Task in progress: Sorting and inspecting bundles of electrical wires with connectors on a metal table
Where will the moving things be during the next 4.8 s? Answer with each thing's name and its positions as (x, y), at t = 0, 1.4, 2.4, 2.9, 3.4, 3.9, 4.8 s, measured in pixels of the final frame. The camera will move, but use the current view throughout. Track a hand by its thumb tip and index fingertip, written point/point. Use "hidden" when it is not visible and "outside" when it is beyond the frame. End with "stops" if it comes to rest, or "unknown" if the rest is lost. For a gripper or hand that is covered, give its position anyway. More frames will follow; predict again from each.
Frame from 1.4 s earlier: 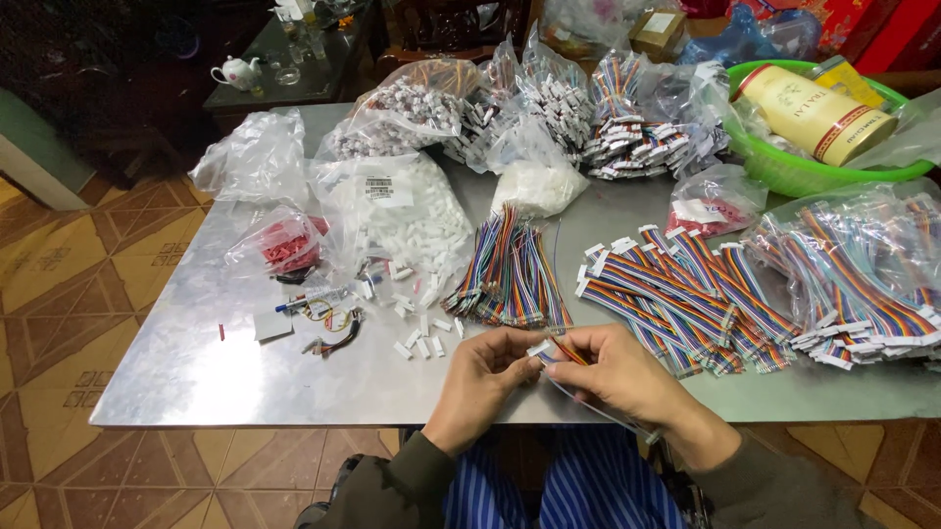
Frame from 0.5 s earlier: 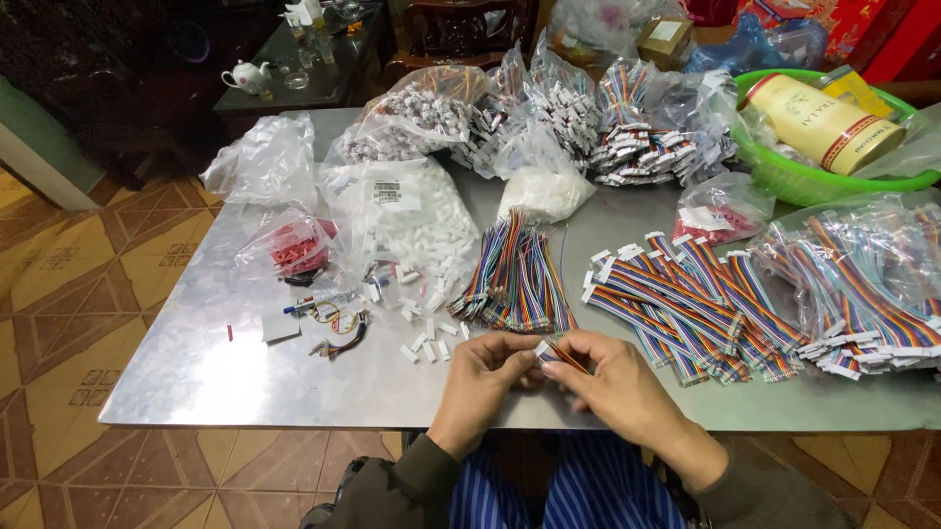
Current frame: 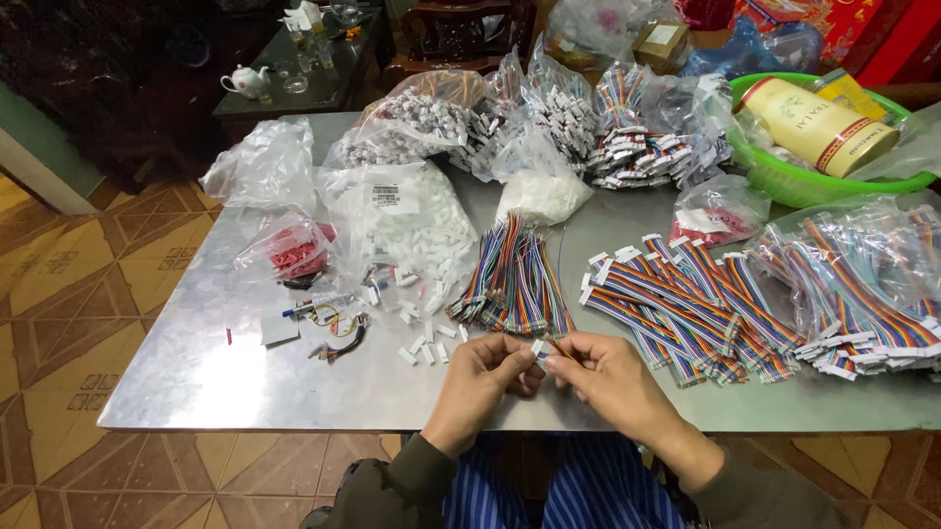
rainbow ribbon cable: (568, 363) (553, 368) (576, 387) (561, 340) (557, 337) (582, 361) (565, 425)
left hand: (534, 350)/(536, 362) (525, 346)/(524, 367) (536, 349)/(547, 359) (581, 390)/(574, 405) (576, 401)/(551, 407) (598, 428)/(570, 431) (550, 368)/(540, 372)
right hand: (546, 361)/(553, 377) (534, 358)/(544, 373) (554, 345)/(558, 348) (580, 327)/(565, 325) (560, 351)/(564, 355) (588, 324)/(593, 328) (551, 378)/(557, 391)

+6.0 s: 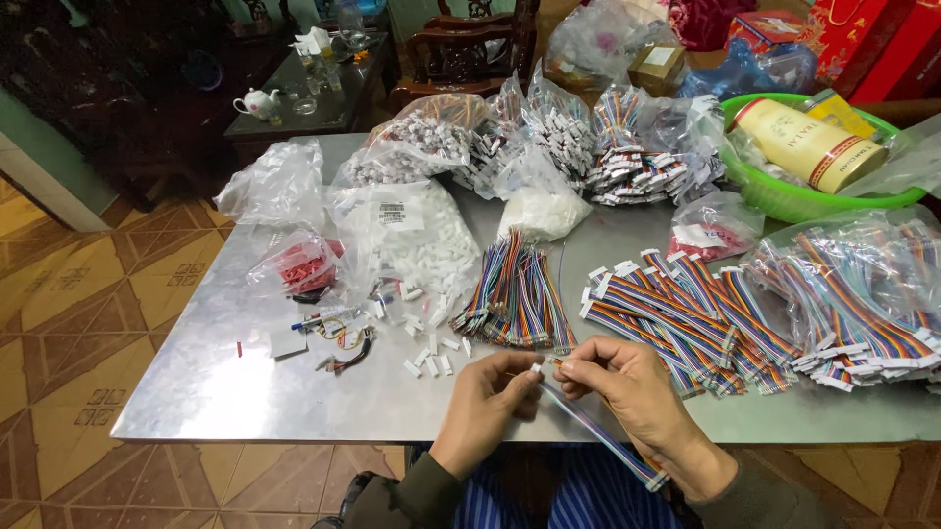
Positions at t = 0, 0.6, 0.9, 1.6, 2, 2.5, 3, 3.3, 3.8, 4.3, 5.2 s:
rainbow ribbon cable: (597, 428) (598, 433) (599, 433) (601, 445) (596, 438) (599, 443) (643, 302) (661, 299) stops
rainbow ribbon cable: hidden hidden hidden hidden hidden hidden (559, 304) (550, 296) (562, 316) (563, 332) (565, 343)
left hand: (538, 372)/(548, 365) (530, 364)/(533, 355) (533, 368)/(535, 359) (546, 375)/(548, 364) (543, 375)/(539, 362) (549, 379)/(546, 370) (543, 368)/(540, 351) (543, 369)/(547, 366) (562, 375)/(554, 373) (562, 388)/(553, 397) (556, 383)/(554, 394)
right hand: (561, 364)/(562, 374) (558, 370)/(550, 373) (556, 369)/(553, 376) (563, 373)/(559, 381) (556, 373)/(557, 387) (556, 373)/(558, 384) (613, 301)/(622, 268) (553, 331)/(567, 310) (550, 365)/(570, 364) (553, 347)/(580, 374) (545, 369)/(539, 373)

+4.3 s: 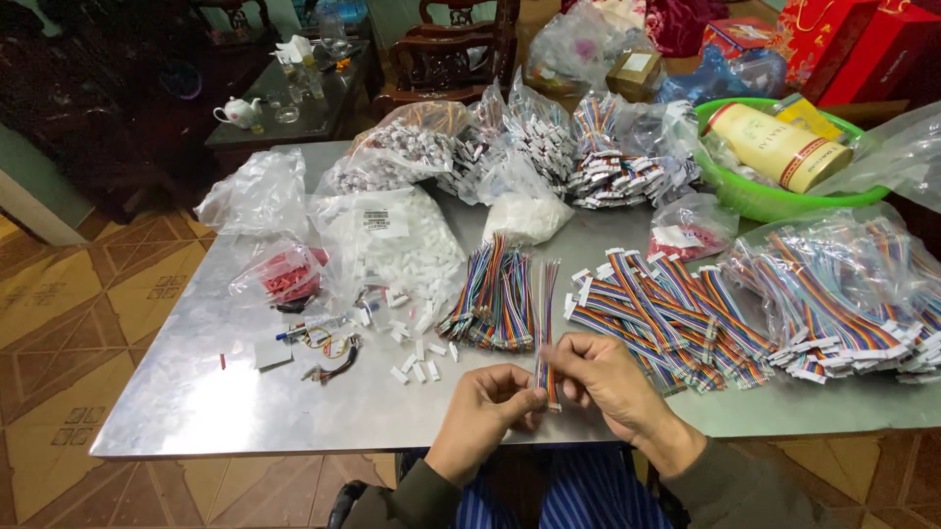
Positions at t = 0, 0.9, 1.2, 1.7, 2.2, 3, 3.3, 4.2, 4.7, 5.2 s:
rainbow ribbon cable: (547, 335) (549, 346) (560, 338) (593, 368) (575, 421) (567, 433) (548, 389) (560, 360) (556, 370) (558, 373)
left hand: (547, 391)/(539, 400) (542, 385)/(540, 397) (550, 392)/(544, 402) (573, 421)/(564, 427) (532, 376)/(530, 359) (527, 378)/(522, 388) (517, 376)/(514, 384) (482, 344)/(483, 340) (514, 358)/(521, 344) (517, 360)/(523, 348)
right hand: (538, 350)/(565, 376) (530, 372)/(525, 376) (535, 367)/(556, 379) (582, 322)/(595, 325) (538, 374)/(561, 385) (528, 397)/(542, 410) (526, 391)/(532, 398) (546, 366)/(559, 384) (538, 373)/(535, 379) (538, 373)/(534, 378)

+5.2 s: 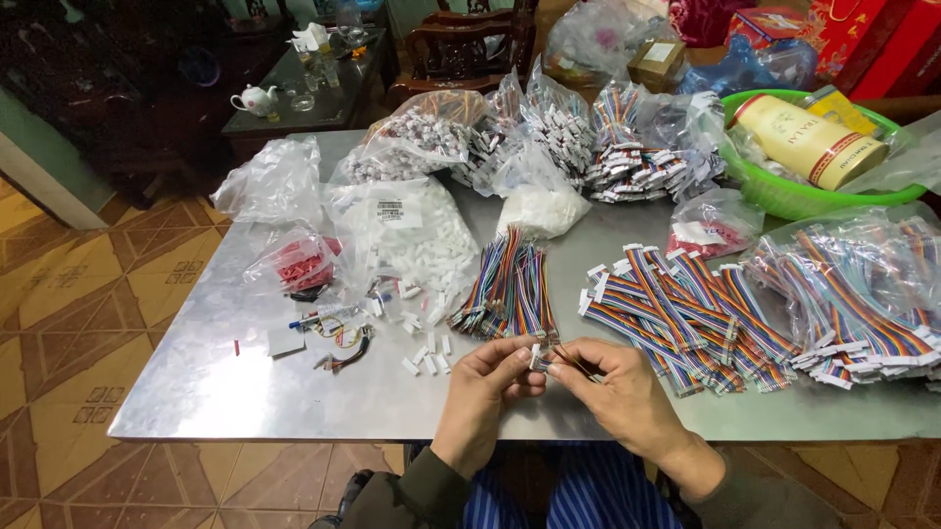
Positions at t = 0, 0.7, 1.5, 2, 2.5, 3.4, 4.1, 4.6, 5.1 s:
rainbow ribbon cable: (573, 367) (573, 368) (573, 375) (568, 373) (571, 372) (560, 374) (553, 378) (548, 377) (603, 379)
small white connector housing: (535, 356) (542, 360) (537, 362) (537, 362) (537, 362) (537, 359) (537, 360) (537, 358) (603, 303)
left hand: (531, 354)/(537, 341) (538, 366)/(542, 349) (536, 369)/(539, 355) (536, 368)/(540, 354) (533, 366)/(537, 352) (531, 361)/(536, 351) (529, 359)/(530, 378) (530, 357)/(527, 378) (616, 439)/(581, 452)
right hand: (553, 367)/(547, 372) (559, 370)/(575, 392) (553, 369)/(564, 392) (549, 371)/(555, 395) (550, 376)/(554, 393) (550, 371)/(567, 392) (539, 374)/(543, 387) (538, 381)/(548, 396) (600, 325)/(591, 321)

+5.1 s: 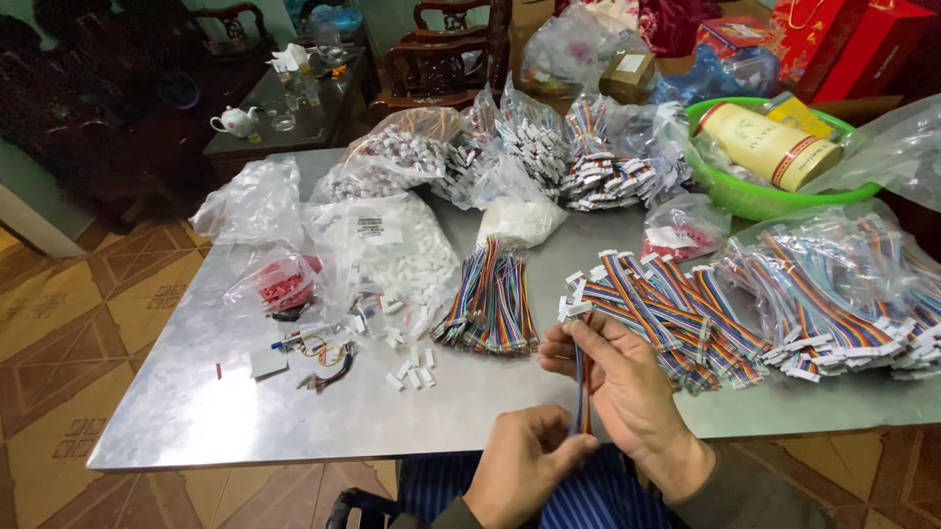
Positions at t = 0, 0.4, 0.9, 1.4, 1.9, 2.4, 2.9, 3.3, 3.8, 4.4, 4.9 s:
rainbow ribbon cable: (582, 382) (524, 337) (571, 373) (553, 420) (548, 433) (566, 415) (574, 423) (572, 433) (574, 431) (579, 444) (574, 437)
small white connector housing: (579, 309) (504, 269) (566, 300) (516, 358) (500, 385) (516, 376) (518, 371) stops
left hand: (598, 441)/(565, 456) (546, 393)/(532, 414) (587, 442)/(564, 448) (535, 378)/(507, 332) (536, 377)/(521, 384) (530, 378)/(529, 370) (518, 370)/(521, 366) (513, 368)/(518, 361) (516, 370)/(520, 364) (526, 378)/(523, 364) (522, 375)/(520, 364)
right hand: (577, 329)/(568, 326) (531, 384)/(536, 390) (574, 339)/(576, 335) (537, 376)/(538, 385) (536, 394)/(540, 403) (542, 367)/(541, 378) (545, 364)/(540, 371) (540, 371)/(536, 377) (538, 373)/(533, 379) (543, 374)/(540, 386) (539, 373)/(538, 389)

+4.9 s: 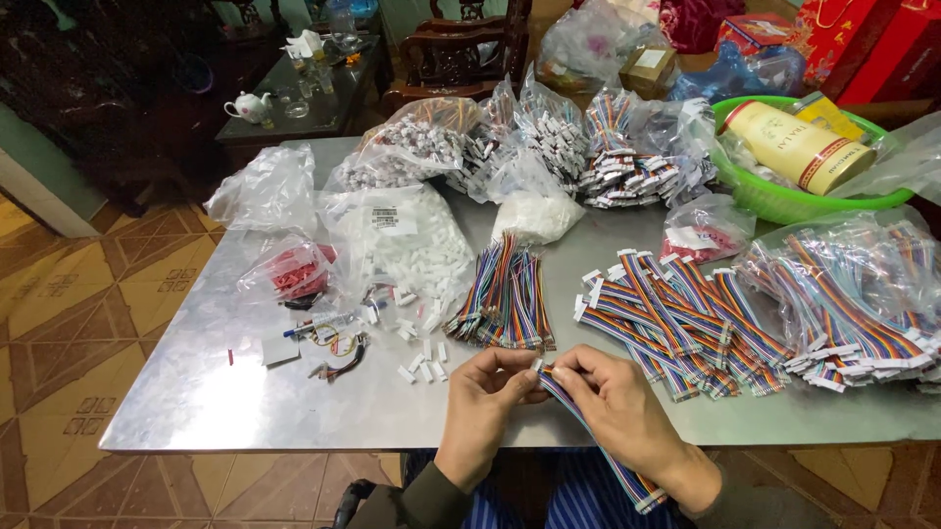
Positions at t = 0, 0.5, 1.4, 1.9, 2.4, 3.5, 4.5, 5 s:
rainbow ribbon cable: (597, 441) (597, 435) (588, 414) (644, 310) stops
rainbow ribbon cable: hidden hidden (538, 300) (530, 297) (569, 232) (537, 331) (568, 356) (579, 366)
small white connector housing: (537, 364) (540, 366) (527, 363) (614, 255) stops
left hand: (537, 373)/(535, 361) (538, 374)/(537, 363) (526, 366)/(520, 357) (516, 352)/(518, 341) (526, 357)/(510, 318) (538, 401)/(523, 366) (552, 419)/(529, 347) (559, 430)/(540, 353)
right hand: (555, 372)/(553, 388) (551, 374)/(560, 392) (543, 388)/(559, 400) (524, 326)/(552, 323) (599, 214)/(593, 206) (544, 395)/(544, 392) (537, 406)/(547, 414) (551, 384)/(565, 392)

